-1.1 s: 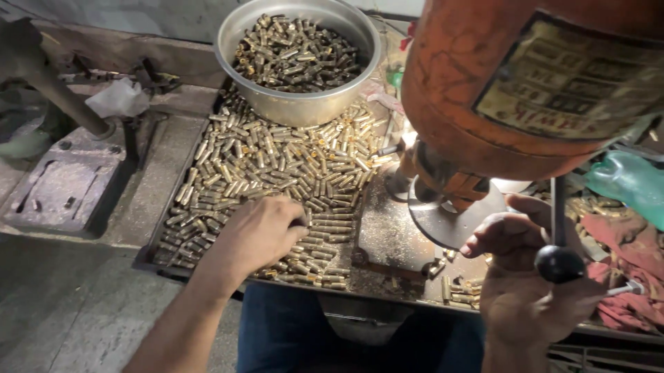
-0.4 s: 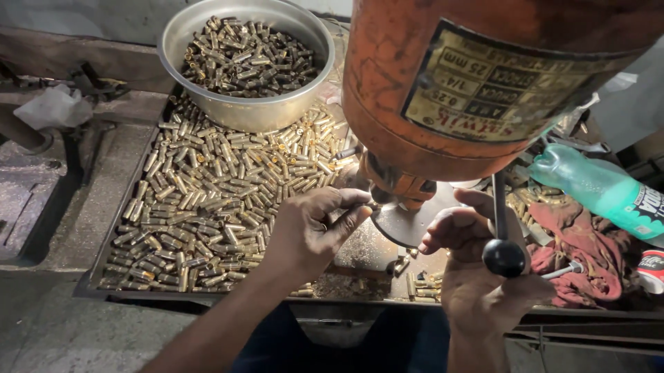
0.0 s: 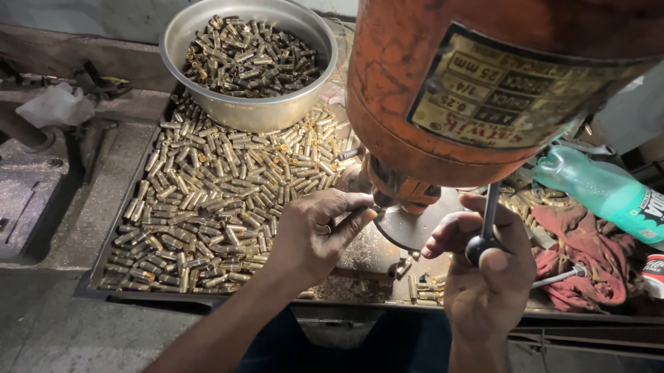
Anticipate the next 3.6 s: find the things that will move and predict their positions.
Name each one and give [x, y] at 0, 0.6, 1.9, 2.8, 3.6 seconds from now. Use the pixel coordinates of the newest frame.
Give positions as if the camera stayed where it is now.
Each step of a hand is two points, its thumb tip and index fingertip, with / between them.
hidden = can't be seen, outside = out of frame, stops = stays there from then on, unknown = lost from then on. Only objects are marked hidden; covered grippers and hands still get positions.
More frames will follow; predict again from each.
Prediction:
drill press feed lever with black knob: [482, 250] [485, 254] [510, 258] [510, 258] [472, 239]
left hand: [371, 217]/[369, 202] [371, 219]/[370, 203] [253, 268]/[259, 257] [371, 216]/[371, 200] [372, 218]/[372, 204]
right hand: [500, 252]/[468, 209] [504, 256]/[471, 204] [552, 281]/[468, 205] [564, 292]/[466, 202] [482, 238]/[467, 204]

